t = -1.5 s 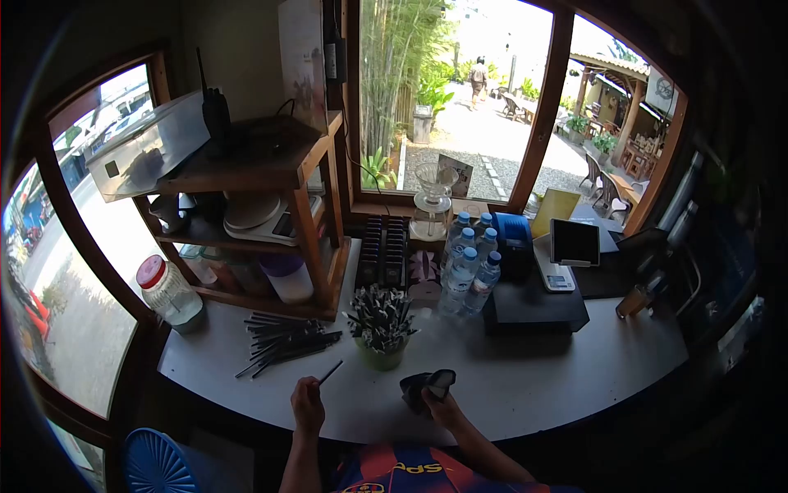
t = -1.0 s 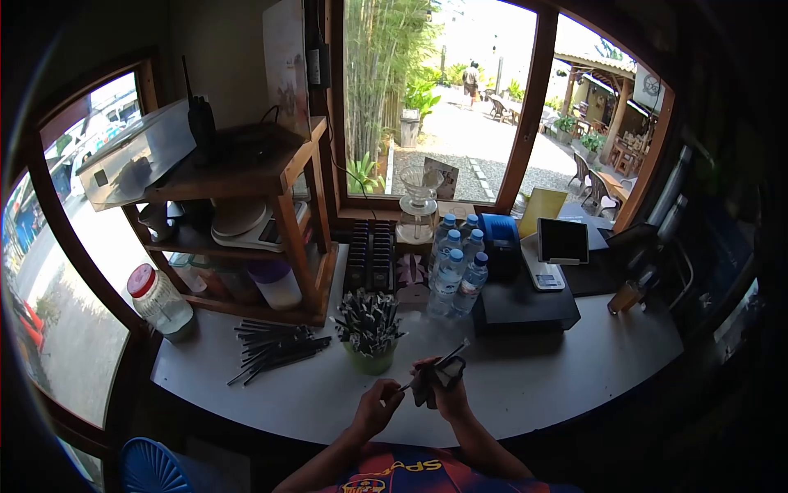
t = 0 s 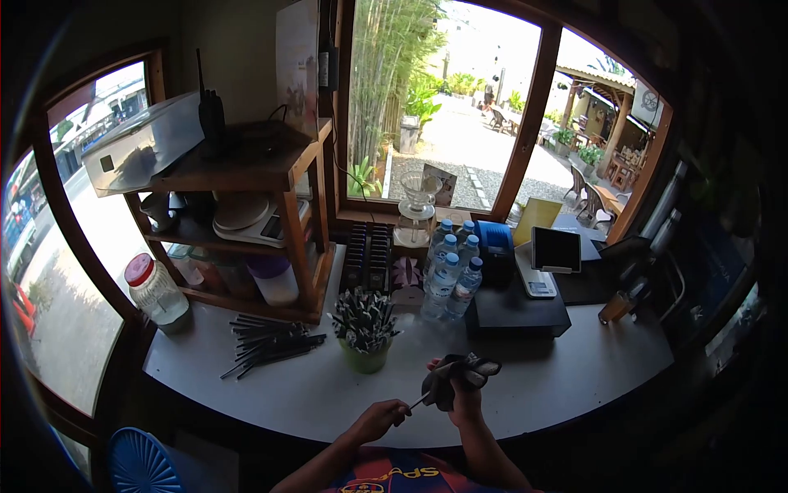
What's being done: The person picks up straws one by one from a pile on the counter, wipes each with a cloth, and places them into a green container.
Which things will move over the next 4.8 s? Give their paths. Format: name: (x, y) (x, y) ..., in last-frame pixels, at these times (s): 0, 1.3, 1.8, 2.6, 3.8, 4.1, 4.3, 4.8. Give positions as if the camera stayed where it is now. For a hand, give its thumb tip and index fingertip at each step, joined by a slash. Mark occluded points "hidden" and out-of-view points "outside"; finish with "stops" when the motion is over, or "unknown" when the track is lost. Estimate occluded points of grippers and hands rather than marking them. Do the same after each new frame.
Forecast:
dark grey cloth: (454, 377) (442, 385) (444, 373) (432, 380) (411, 407) (450, 409) (443, 429) (444, 442)
black wrapped straw: (435, 389) (429, 386) (422, 382) (416, 386) (417, 392) (442, 408) (448, 413) (446, 427)
left hand: (403, 408)/(407, 415) (395, 411)/(397, 415) (397, 404)/(396, 399) (399, 401)/(399, 394) (395, 425)/(400, 422) (414, 441)/(418, 436) (428, 445)/(434, 442) (432, 462)/(434, 455)
right hand: (452, 371)/(444, 361) (434, 381)/(425, 375) (434, 368)/(430, 359) (421, 378)/(419, 371) (403, 409)/(398, 402) (438, 411)/(431, 400) (434, 433)/(431, 423) (435, 447)/(431, 436)

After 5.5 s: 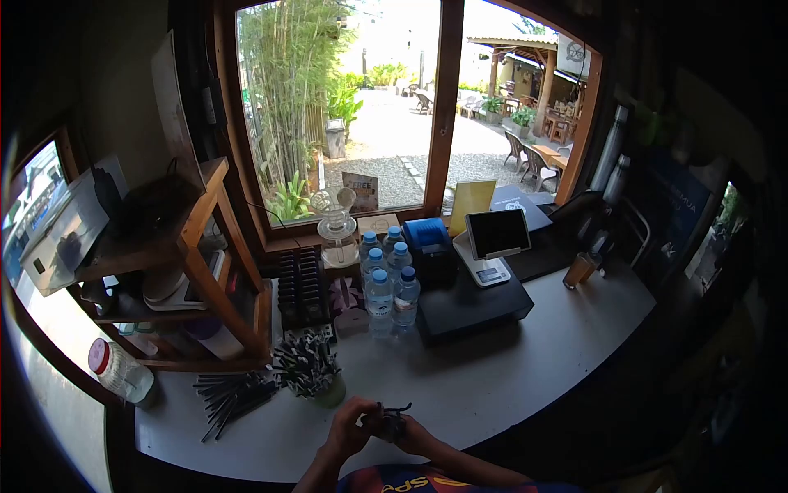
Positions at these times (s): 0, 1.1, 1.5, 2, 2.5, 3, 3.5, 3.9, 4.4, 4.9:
dark grey cloth: (388, 423) (393, 421) (396, 419) (395, 421) (397, 419) (404, 413) (372, 426) (383, 401) (378, 421) (387, 420)
black wrapped straw: (373, 415) (264, 372) (295, 355) hidden hidden hidden hidden hidden hidden hidden
black wrapped straw: hidden hidden hidden hidden (255, 419) (276, 443) (362, 426) (386, 390) (384, 401) (391, 402)
left hand: (378, 416)/(374, 410) (270, 370)/(263, 368) (302, 353)/(295, 348) (255, 381)/(249, 379) (266, 421)/(257, 414) (279, 438)/(280, 439) (355, 423)/(357, 421) (360, 423)/(361, 422) (362, 432)/(370, 439) (371, 435)/(377, 439)
right hand: (377, 432)/(369, 421) (391, 423)/(382, 417) (387, 419)/(383, 415) (386, 421)/(383, 415) (390, 419)/(388, 411) (405, 411)/(393, 424) (360, 429)/(355, 415) (376, 400)/(372, 386) (369, 421)/(365, 417) (380, 416)/(375, 414)

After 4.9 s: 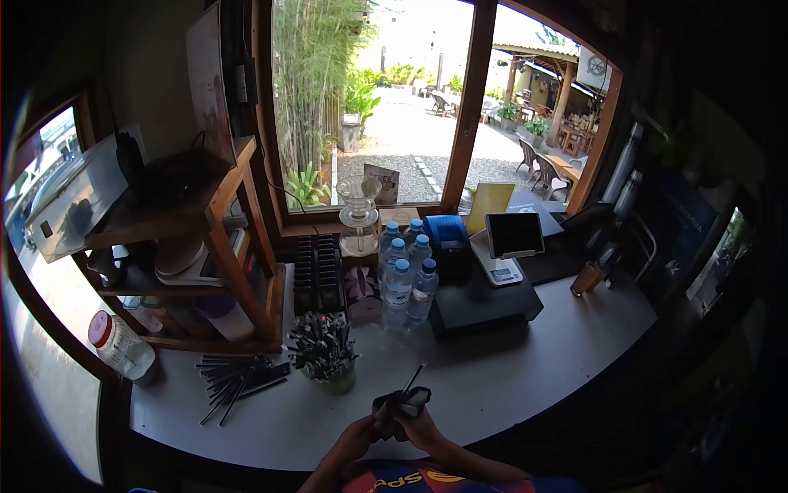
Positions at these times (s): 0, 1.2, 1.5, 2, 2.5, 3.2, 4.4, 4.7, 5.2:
dark grey cloth: (399, 409) (405, 375) (399, 378) (405, 374) (399, 393) (404, 402) (377, 401) stops
black wrapped straw: (404, 392) (395, 380) (395, 377) (389, 387) (387, 398) (388, 391) (315, 322) hidden hidden
left hand: (380, 424)/(386, 429) (370, 407)/(374, 406) (369, 405)/(373, 404) (370, 409)/(372, 407) (373, 414)/(377, 413) (382, 396)/(388, 377) (314, 334)/(316, 317) (329, 356)/(325, 333) (274, 391)/(266, 386)
right hand: (393, 405)/(387, 403) (393, 377)/(393, 368) (389, 380)/(391, 368) (396, 373)/(395, 364) (385, 398)/(387, 380) (391, 402)/(388, 393) (373, 398)/(367, 393) stops

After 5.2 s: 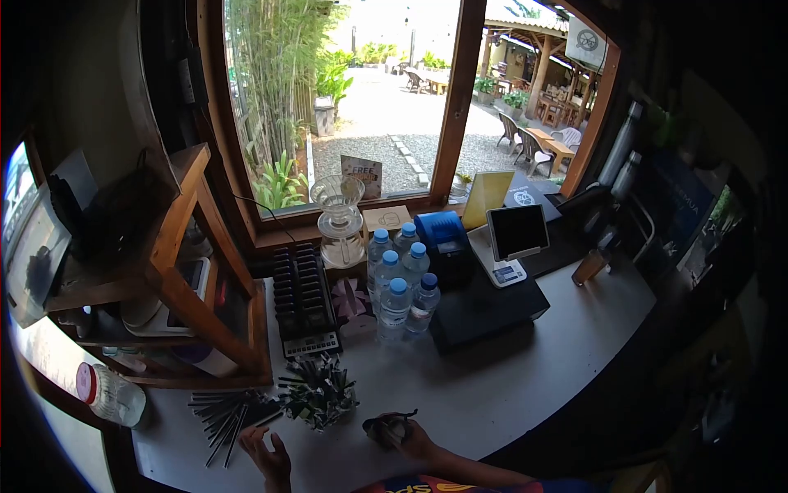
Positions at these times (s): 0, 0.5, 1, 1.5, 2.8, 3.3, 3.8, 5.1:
dark grey cloth: (388, 429) (384, 432) (380, 437) (377, 438) (357, 467) (370, 460) (384, 446) (381, 433)
black wrapped straw: hidden (262, 429) (264, 434) (262, 436) (314, 469) (363, 458) (364, 451) (382, 423)
left hand: (273, 435)/(264, 429) (265, 440)/(254, 432) (260, 437)/(257, 438) (259, 436)/(257, 437) (320, 474)/(321, 472) (325, 473)/(328, 466) (337, 469)/(343, 464) (365, 455)/(362, 452)
right hand: (382, 432)/(377, 421) (377, 437)/(372, 424) (371, 444)/(370, 431) (367, 446)/(368, 433) (338, 471)/(341, 460) (357, 463)/(362, 448) (370, 447)/(369, 440) (372, 444)/(366, 435)

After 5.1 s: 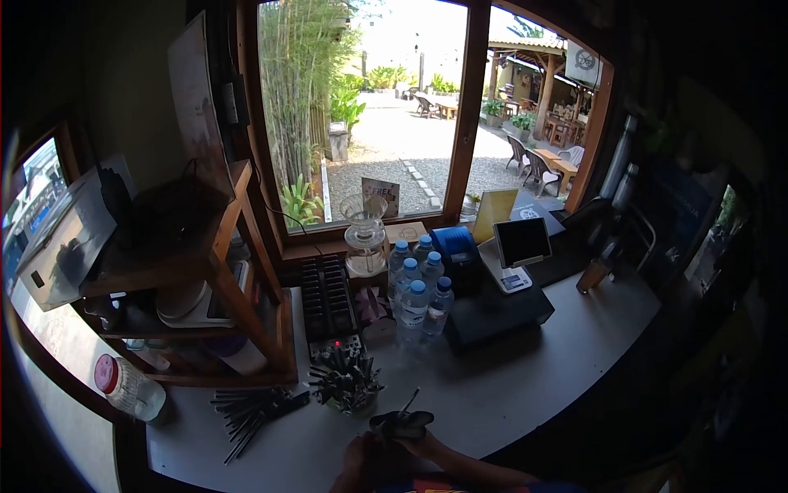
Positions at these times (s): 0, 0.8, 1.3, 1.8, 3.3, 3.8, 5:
dark grey cloth: (400, 425) (414, 431) (406, 435) (389, 446) (381, 435) (383, 433) (402, 492)
black wrapped straw: (401, 415) (413, 425) (391, 437) hidden hidden hidden hidden
left hand: (385, 446)/(381, 443) (383, 444)/(383, 441) (380, 446)/(376, 442) (374, 451)/(368, 438) (385, 403)/(352, 369) (346, 416)/(321, 398) (264, 459)/(261, 453)
right hand: (391, 435)/(386, 428) (401, 439)/(403, 427) (398, 446)/(395, 430) (392, 451)/(379, 436) (383, 443)/(372, 432) (386, 445)/(374, 431) outside/(391, 490)

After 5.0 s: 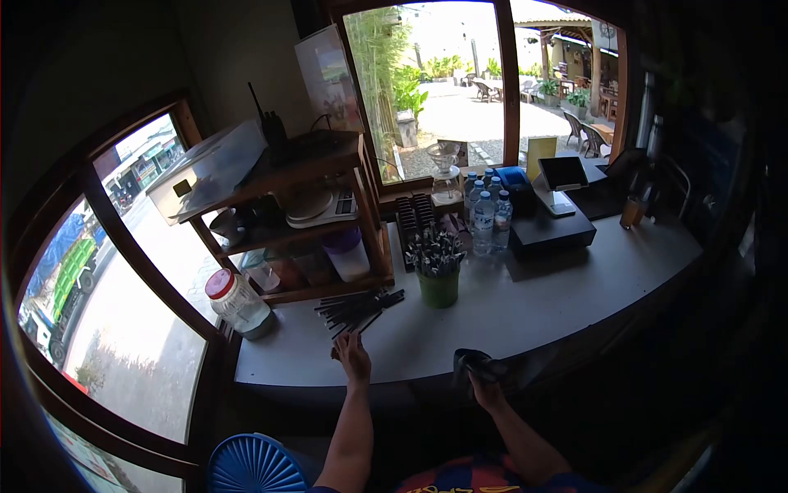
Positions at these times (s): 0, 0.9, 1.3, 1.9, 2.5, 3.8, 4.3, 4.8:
dark grey cloth: (475, 369) (458, 343) (483, 314) (496, 292) (476, 320) (473, 308) stops
black wrapped straw: (362, 329) (461, 328) (481, 305) (482, 306) (465, 310) hidden hidden hidden
left hand: (360, 340)/(359, 333) (449, 369)/(454, 370) (470, 330)/(471, 341) (470, 323)/(470, 331) (475, 300)/(474, 293) (460, 232)/(448, 226) (371, 302)/(365, 296) (351, 323)/(348, 322)
right hand: (468, 374)/(466, 367) (452, 347)/(447, 343) (479, 314)/(476, 314) (489, 301)/(481, 293) (474, 328)/(464, 320) (473, 313)/(467, 308) (473, 313)/(466, 307) (469, 304)/(467, 302)

